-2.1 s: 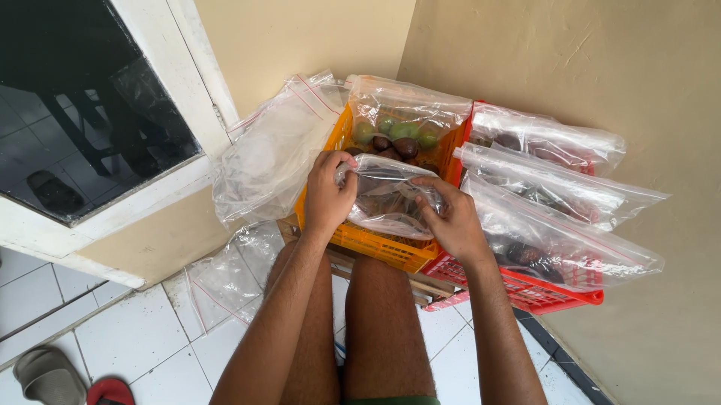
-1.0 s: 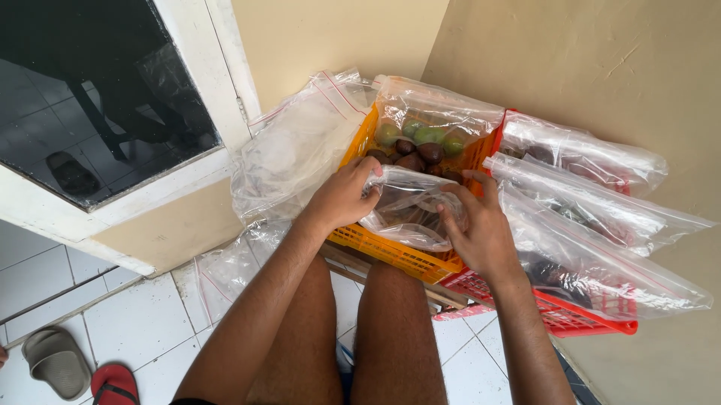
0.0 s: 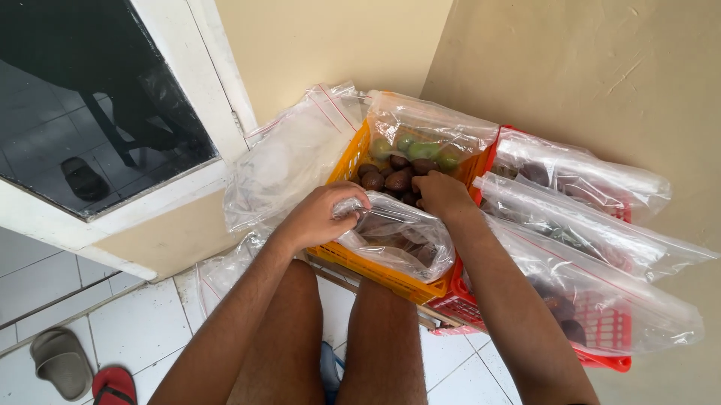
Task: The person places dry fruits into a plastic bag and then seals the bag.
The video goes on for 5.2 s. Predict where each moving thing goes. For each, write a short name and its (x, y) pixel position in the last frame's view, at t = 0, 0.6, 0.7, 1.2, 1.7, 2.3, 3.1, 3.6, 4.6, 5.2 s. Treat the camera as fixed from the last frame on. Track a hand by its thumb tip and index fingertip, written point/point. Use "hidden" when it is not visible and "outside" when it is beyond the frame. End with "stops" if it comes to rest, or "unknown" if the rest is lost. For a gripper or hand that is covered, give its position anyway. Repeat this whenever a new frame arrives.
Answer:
clear plastic bag with rolled rim: (397, 235) (397, 235) (397, 234) (396, 233) (397, 234) (396, 234) (396, 234) (392, 232) (386, 226) (385, 218)
handful of brown fruits: hidden hidden hidden hidden hidden (422, 175) (426, 174) (425, 171) (383, 213) (372, 221)
left hand: (356, 216)/(368, 204) (355, 214)/(367, 203) (354, 213)/(366, 203) (354, 212)/(367, 201) (355, 212)/(367, 201) (355, 212)/(366, 201) (354, 211)/(366, 201) (352, 209)/(363, 198) (351, 223)/(373, 176) (353, 225)/(371, 170)
right hand: (419, 204)/(416, 190) (416, 202)/(417, 185) (416, 202)/(415, 186) (412, 199)/(415, 186) (414, 195)/(417, 185) (417, 181)/(417, 170) (424, 186)/(428, 176) (419, 179)/(432, 162) (389, 223)/(373, 201) (371, 240)/(361, 214)

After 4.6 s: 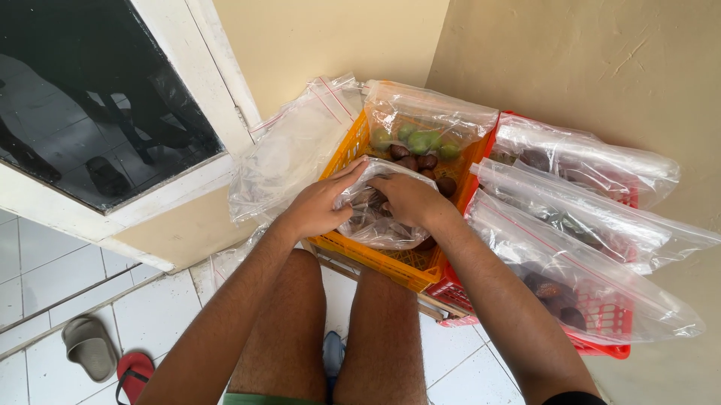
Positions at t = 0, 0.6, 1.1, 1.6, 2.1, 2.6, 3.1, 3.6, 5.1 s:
handful of brown fruits: (380, 199) (369, 208) (362, 200) (363, 199) (362, 202) (370, 201) (370, 201) (370, 201) hidden
handful of reddish-brown fruits: hidden hidden hidden hidden hidden hidden (426, 161) (424, 162) (361, 185)
left hand: (346, 208)/(366, 162) (348, 211)/(365, 156) (345, 218)/(365, 157) (350, 213)/(361, 153) (348, 196)/(358, 158) (345, 197)/(356, 163) (344, 193)/(352, 160) (343, 193)/(349, 159) (344, 189)/(352, 168)
right hand: (386, 209)/(370, 188) (367, 226)/(358, 201) (361, 205)/(352, 188) (358, 207)/(350, 191) (354, 205)/(344, 195) (426, 170)/(423, 159) (419, 183)/(423, 165) (419, 181)/(422, 165) (361, 197)/(358, 178)

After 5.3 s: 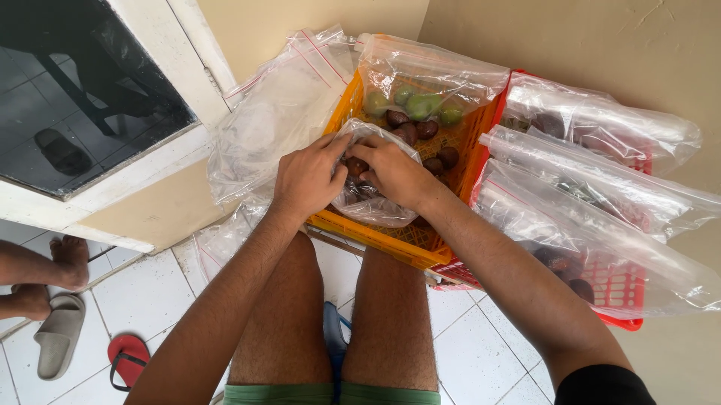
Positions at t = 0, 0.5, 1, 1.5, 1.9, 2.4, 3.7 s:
left hand: (341, 165)/(350, 137) (365, 179)/(370, 142) (480, 253)/(486, 252) (480, 229)/(476, 245) (332, 173)/(343, 154) (341, 157)/(337, 139) (339, 155)/(350, 142)
right hand: (359, 179)/(347, 157) (354, 185)/(344, 153) (364, 181)/(354, 168) (369, 175)/(356, 166) (364, 177)/(353, 160) (361, 181)/(353, 157) (456, 156)/(443, 159)

